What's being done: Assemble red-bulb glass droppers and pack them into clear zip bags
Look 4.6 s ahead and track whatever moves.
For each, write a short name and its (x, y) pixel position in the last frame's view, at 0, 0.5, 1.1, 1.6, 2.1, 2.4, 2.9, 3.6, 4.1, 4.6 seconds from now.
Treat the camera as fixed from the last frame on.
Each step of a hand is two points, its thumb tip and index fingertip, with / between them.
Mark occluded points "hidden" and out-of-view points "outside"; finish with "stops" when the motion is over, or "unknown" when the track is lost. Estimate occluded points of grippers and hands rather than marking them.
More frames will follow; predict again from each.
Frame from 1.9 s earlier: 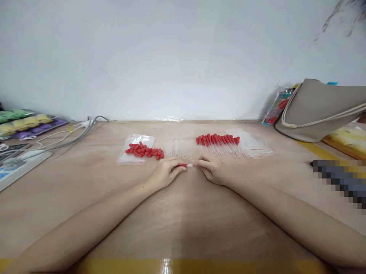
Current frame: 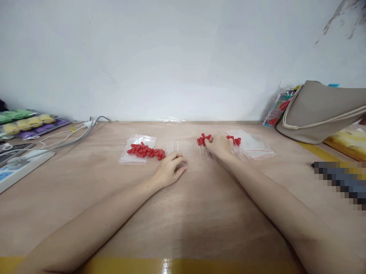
red rubber bulb: hidden hidden hidden hidden hidden (169, 144) (183, 162) (184, 166) (184, 169) (184, 170)
clear glass dropper tube: hidden hidden hidden (193, 143) (197, 146) (199, 156) (194, 161) (193, 165) (194, 167) (193, 169)
left hand: (185, 167)/(188, 163) (184, 166)/(184, 163) (146, 141)/(138, 143) (146, 140)/(141, 140) (143, 129)/(140, 132) (168, 146)/(170, 143) (183, 163)/(186, 162) (186, 167)/(189, 166) (188, 172)/(189, 169) (188, 172)/(190, 170)
right hand: (207, 139)/(210, 144) (196, 144)/(203, 148) (194, 150)/(197, 150) (193, 147)/(196, 150) (199, 147)/(200, 149) (204, 160)/(199, 155) (203, 163)/(197, 161) (200, 167)/(195, 167) (200, 168)/(198, 171) (194, 170)/(196, 172)

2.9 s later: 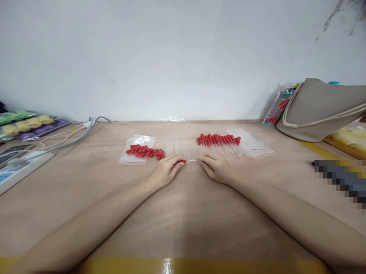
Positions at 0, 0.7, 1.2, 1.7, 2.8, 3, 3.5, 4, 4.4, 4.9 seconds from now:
red rubber bulb: (182, 161) (184, 165) (184, 169) (184, 169) (210, 137) hidden hidden hidden hidden hidden
clear glass dropper tube: (193, 161) (193, 165) (194, 167) (192, 169) hidden hidden hidden hidden hidden hidden
red rubber bulb: hidden hidden hidden hidden hidden hidden hidden (157, 152) (174, 146) (184, 164)
clear glass dropper tube: hidden hidden hidden hidden hidden hidden hidden (202, 145) (206, 154) (195, 163)
left hand: (183, 163)/(186, 161) (186, 167)/(189, 165) (188, 171)/(189, 169) (188, 172)/(189, 170) (183, 166)/(183, 166) (183, 166)/(184, 166) (169, 154)/(166, 150) (162, 150)/(163, 155) (170, 150)/(174, 149) (187, 166)/(189, 161)
right hand: (202, 163)/(196, 160) (200, 167)/(195, 166) (199, 168)/(198, 170) (194, 169)/(195, 172) (206, 144)/(211, 150) (197, 146)/(201, 149) (193, 150)/(195, 149) (205, 148)/(207, 148) (211, 158)/(207, 155) (204, 166)/(200, 165)

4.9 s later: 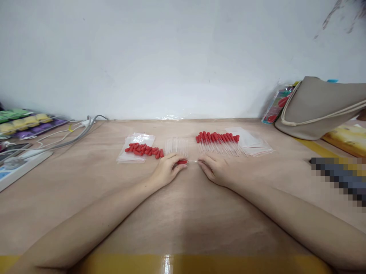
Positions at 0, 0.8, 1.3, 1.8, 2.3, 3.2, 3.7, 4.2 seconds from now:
red rubber bulb: (182, 162) (184, 165) (183, 166) (183, 165) (213, 131) hidden hidden hidden
clear glass dropper tube: (193, 161) (193, 164) (192, 166) (190, 165) (218, 137) hidden hidden hidden
red rubber bulb: hidden hidden hidden hidden hidden hidden (159, 154) (184, 161)
clear glass dropper tube: hidden hidden hidden hidden hidden hidden (190, 140) (203, 158)
left hand: (186, 165)/(187, 159) (187, 166)/(188, 167) (188, 169)/(188, 169) (187, 168)/(188, 166) (183, 166)/(184, 166) (167, 155)/(164, 152) (161, 154)/(161, 155) (178, 165)/(186, 161)
right hand: (202, 164)/(199, 163) (204, 165)/(195, 166) (198, 167)/(196, 168) (193, 168)/(193, 170) (216, 138)/(217, 143) (189, 147)/(192, 145) (194, 145)/(197, 144) (214, 162)/(207, 159)

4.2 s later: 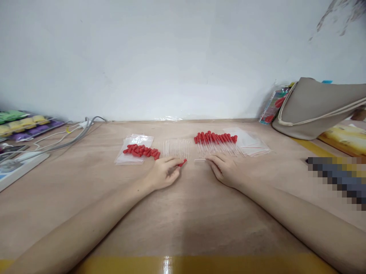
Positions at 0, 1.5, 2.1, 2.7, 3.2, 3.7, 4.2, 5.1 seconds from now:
red rubber bulb: (182, 162) (186, 170) (184, 169) (184, 169) (208, 137) (222, 135) hidden hidden
clear glass dropper tube: (201, 159) (194, 169) (192, 169) (190, 169) (214, 143) hidden hidden hidden
left hand: (177, 166)/(184, 162) (188, 172)/(191, 172) (188, 171)/(190, 169) (186, 170)/(188, 168) (182, 168)/(184, 161) (183, 167)/(184, 169) (174, 161)/(171, 160) (157, 156)/(155, 159)
right hand: (212, 163)/(205, 159) (202, 169)/(195, 168) (198, 171)/(196, 171) (192, 169)/(192, 171) (214, 144)/(214, 147) (221, 140)/(225, 139) (194, 147)/(196, 148) (193, 148)/(194, 148)

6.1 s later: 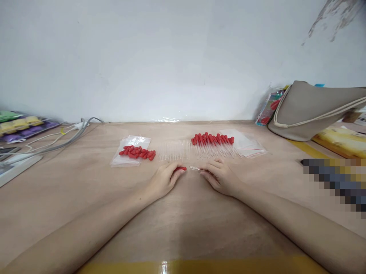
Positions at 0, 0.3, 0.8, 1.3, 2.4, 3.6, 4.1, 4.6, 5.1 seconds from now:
red rubber bulb: (182, 169) (183, 169) (183, 172) (181, 174) (216, 131) hidden hidden hidden hidden
clear glass dropper tube: (196, 169) (194, 170) (192, 173) (191, 174) (222, 138) hidden hidden hidden hidden
red rubber bulb: hidden hidden hidden hidden hidden hidden (154, 153) (177, 161) (178, 165)
clear glass dropper tube: hidden hidden hidden hidden hidden hidden (200, 150) (196, 162) (189, 167)
left hand: (183, 171)/(185, 169) (183, 171)/(185, 170) (184, 174)/(188, 174) (185, 176)/(187, 175) (181, 172)/(182, 170) (164, 152)/(160, 153) (155, 152)/(151, 152) (177, 162)/(180, 161) (182, 168)/(184, 166)
right hand: (203, 173)/(199, 171) (201, 175)/(197, 173) (200, 175)/(195, 176) (196, 174)/(197, 177) (218, 138)/(221, 144) (191, 151)/(190, 151) (204, 155)/(208, 157) (205, 164)/(199, 162) (195, 170)/(194, 171)

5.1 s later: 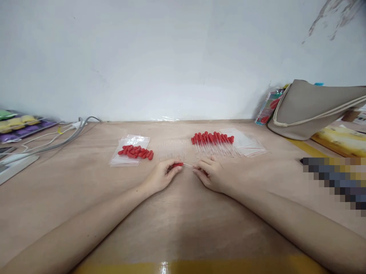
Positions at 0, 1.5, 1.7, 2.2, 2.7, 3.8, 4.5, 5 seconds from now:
red rubber bulb: (178, 164) (176, 168) (176, 166) (214, 134) hidden hidden hidden hidden
red rubber bulb: hidden hidden hidden hidden hidden (147, 151) (181, 171) (180, 164)
clear glass dropper tube: hidden hidden hidden hidden hidden (186, 144) (194, 160) (192, 166)
left hand: (182, 167)/(185, 165) (180, 170)/(182, 170) (178, 168)/(181, 161) (177, 167)/(178, 167) (175, 164)/(175, 166) (151, 151)/(151, 153) (184, 175)/(186, 169) (183, 166)/(183, 165)
right hand: (196, 170)/(194, 170) (186, 167)/(189, 173) (187, 169)/(190, 174) (216, 139)/(219, 144) (194, 145)/(197, 147) (187, 148)/(187, 147) (203, 164)/(197, 160) (200, 170)/(194, 167)

